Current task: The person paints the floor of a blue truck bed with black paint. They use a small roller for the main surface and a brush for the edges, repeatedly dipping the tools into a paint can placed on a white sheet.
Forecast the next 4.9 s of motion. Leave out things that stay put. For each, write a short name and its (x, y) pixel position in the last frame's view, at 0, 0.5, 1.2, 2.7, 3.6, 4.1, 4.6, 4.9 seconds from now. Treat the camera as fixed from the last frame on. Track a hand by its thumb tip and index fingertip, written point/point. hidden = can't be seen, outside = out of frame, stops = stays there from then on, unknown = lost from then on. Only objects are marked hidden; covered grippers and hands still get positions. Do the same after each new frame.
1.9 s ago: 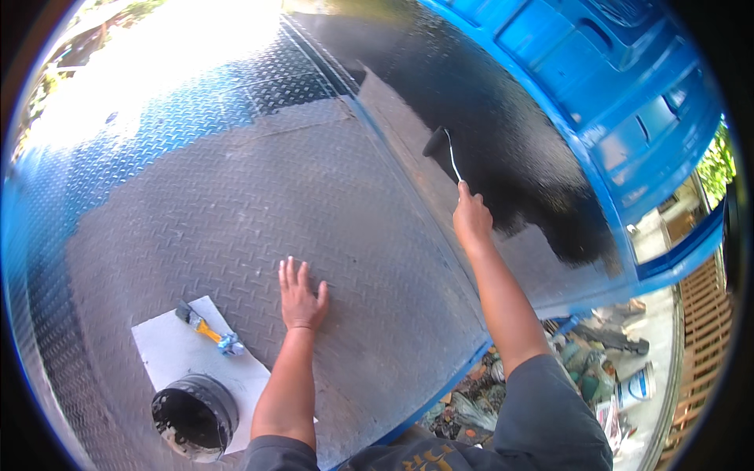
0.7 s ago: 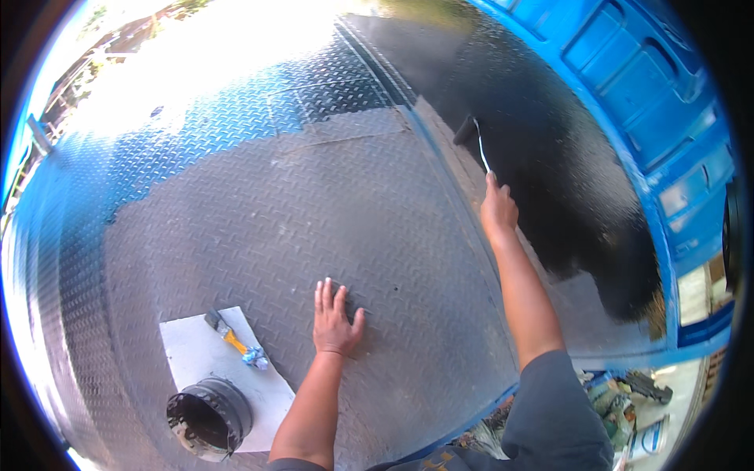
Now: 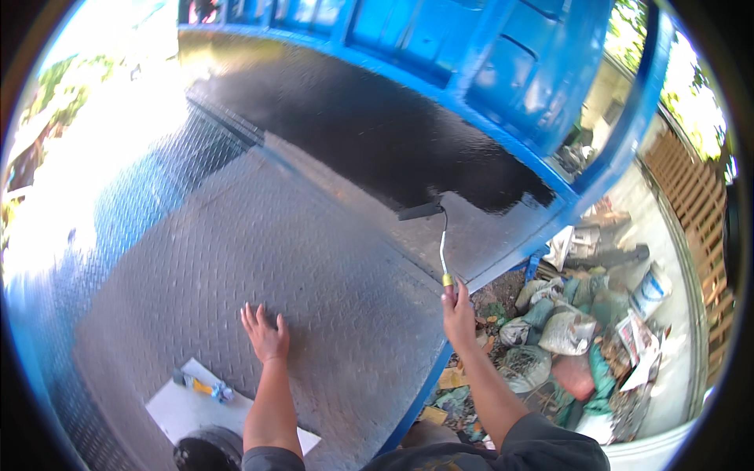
small paint roller with red and yellow handle: (443, 248) (485, 272) (494, 252) (491, 267) (482, 279) (516, 252) (514, 257) (518, 252)
left hand: (277, 320)/(258, 308) (267, 322)/(248, 309) (260, 322)/(238, 306) unknown
right hand: (446, 294)/(452, 280) (465, 308)/(465, 300) (475, 293)/(478, 286) (473, 301)/(464, 297) (465, 310)/(456, 309) (497, 289)/(489, 284) stops

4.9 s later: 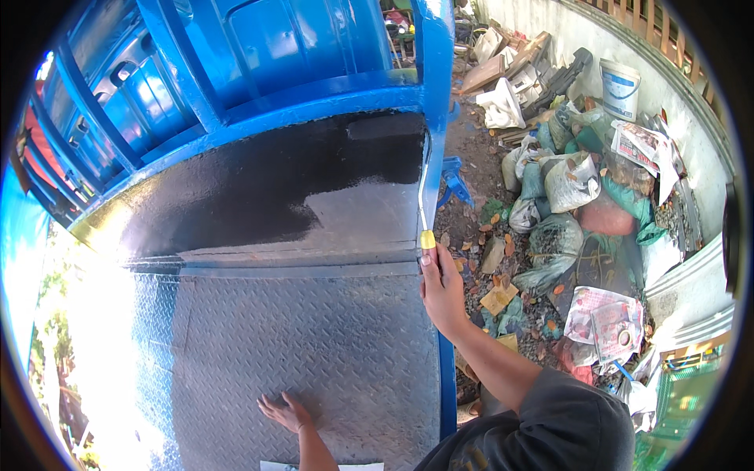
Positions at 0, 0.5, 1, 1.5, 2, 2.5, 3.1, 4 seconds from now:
small paint roller with red and yellow handle: (421, 195) (421, 203) (421, 199) (421, 211) (420, 248) (436, 231) (436, 201) (440, 204)
right hand: (426, 258)/(419, 250) (423, 261)/(417, 255) (425, 259)/(420, 255) (425, 267)/(419, 266) (424, 297)/(419, 299) (440, 280)/(436, 275) (440, 258)/(434, 249) (445, 263)/(437, 258)

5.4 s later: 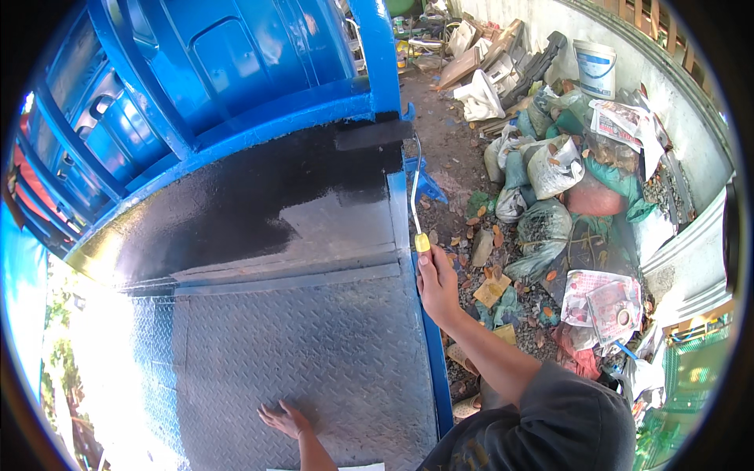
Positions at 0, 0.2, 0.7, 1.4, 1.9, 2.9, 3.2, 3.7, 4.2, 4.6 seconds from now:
small paint roller with red and yellow handle: (413, 198) (413, 190) (416, 226) (411, 211) (413, 259) (385, 298) (384, 253) (393, 190) (399, 193) (398, 234)
right hand: (422, 257)/(415, 255) (424, 248)/(416, 242) (423, 276)/(417, 274) (415, 265)/(410, 261) (422, 304)/(418, 311) (470, 289)/(434, 278) (421, 223)/(407, 216) (395, 140)/(393, 136) (409, 154)/(405, 148) (407, 215)/(407, 209)

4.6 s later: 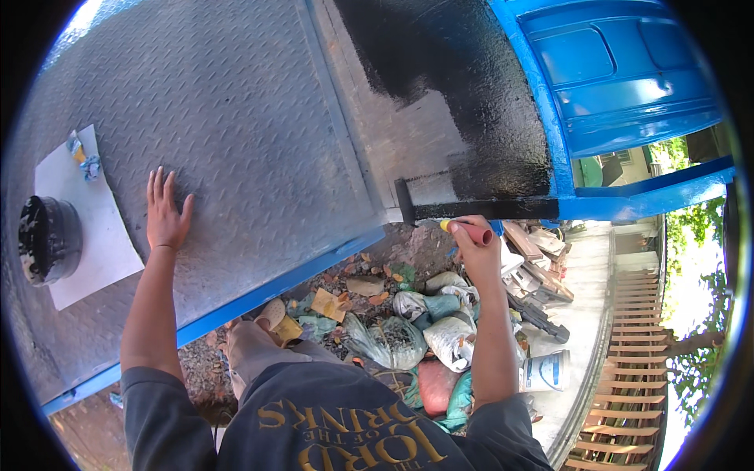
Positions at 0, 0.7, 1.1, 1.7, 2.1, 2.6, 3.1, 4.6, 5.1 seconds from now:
small paint roller with red and yellow handle: (431, 219) (447, 223) (515, 228) (438, 229) (474, 233) (495, 233) (420, 227) (425, 221) (407, 221)
right hand: (456, 227)/(457, 226) (472, 236)/(475, 232) (557, 238)/(558, 235) (463, 243)/(465, 240) (507, 245)/(509, 241) (532, 241)/(536, 239) (437, 237)/(443, 236) (445, 230)/(450, 227) (427, 231)/(431, 228)

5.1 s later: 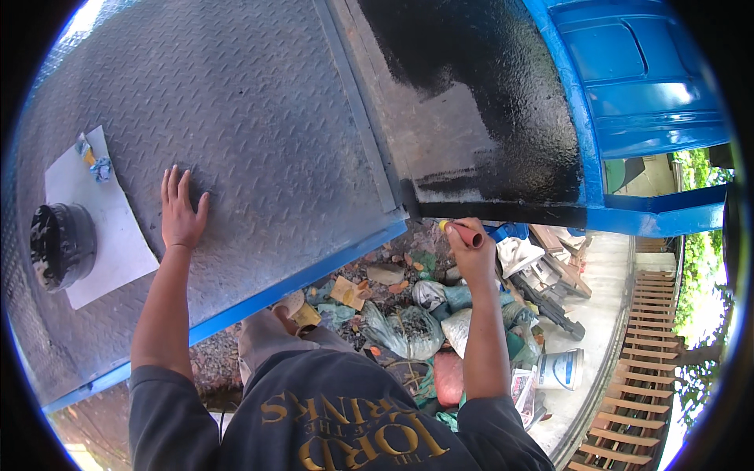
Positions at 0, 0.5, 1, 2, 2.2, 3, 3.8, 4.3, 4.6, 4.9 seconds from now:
small paint roller with red and yellow handle: (430, 219) (470, 220) (425, 219) (571, 229) (572, 234) (595, 239) (625, 251) (419, 255) (373, 273) (315, 244)
right hand: (450, 230)/(455, 227) (496, 230)/(499, 228) (440, 230)/(446, 225) (631, 240)/(627, 241) (634, 250)/(629, 248) (656, 256)/(651, 253) (690, 277)/(682, 271) (466, 318)/(469, 285) (383, 343)/(398, 312) (333, 328)/(317, 299)

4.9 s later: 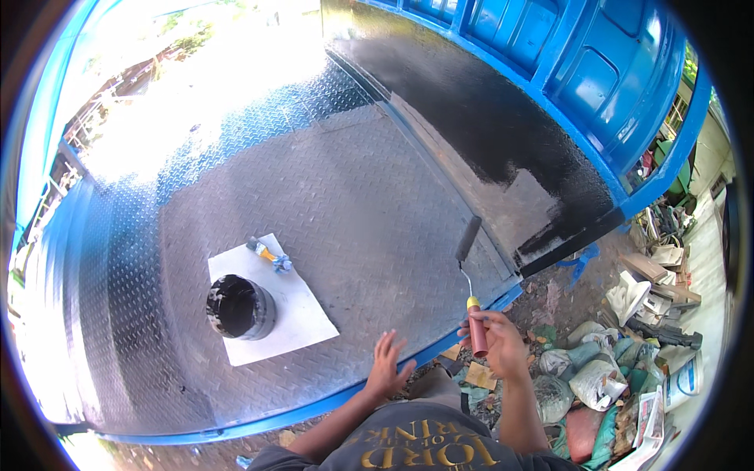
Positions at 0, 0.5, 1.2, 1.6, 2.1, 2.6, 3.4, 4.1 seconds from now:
small paint roller with red and yellow handle: (468, 280) (444, 252) (348, 243) (318, 227) (183, 219) (187, 232) (182, 240) (183, 240)
yellow paintbrush with rag-wrapped handle: (267, 254) (267, 254) (267, 254) (267, 254) (267, 254) (267, 254) (271, 255) (353, 287)
left hand: (413, 364)/(405, 342) (382, 377)/(380, 361) (355, 297)/(350, 290) (326, 282)/(330, 277) (183, 250)/(184, 254) (187, 256)/(185, 259) (182, 260)/(171, 256) (353, 320)/(364, 314)
right hand: (485, 331)/(474, 314) (442, 320)/(445, 293) (354, 304)/(364, 278) (332, 313)/(349, 269) (435, 350)/(444, 332) (354, 314)/(355, 293) (290, 272)/(293, 259) (367, 315)/(370, 304)

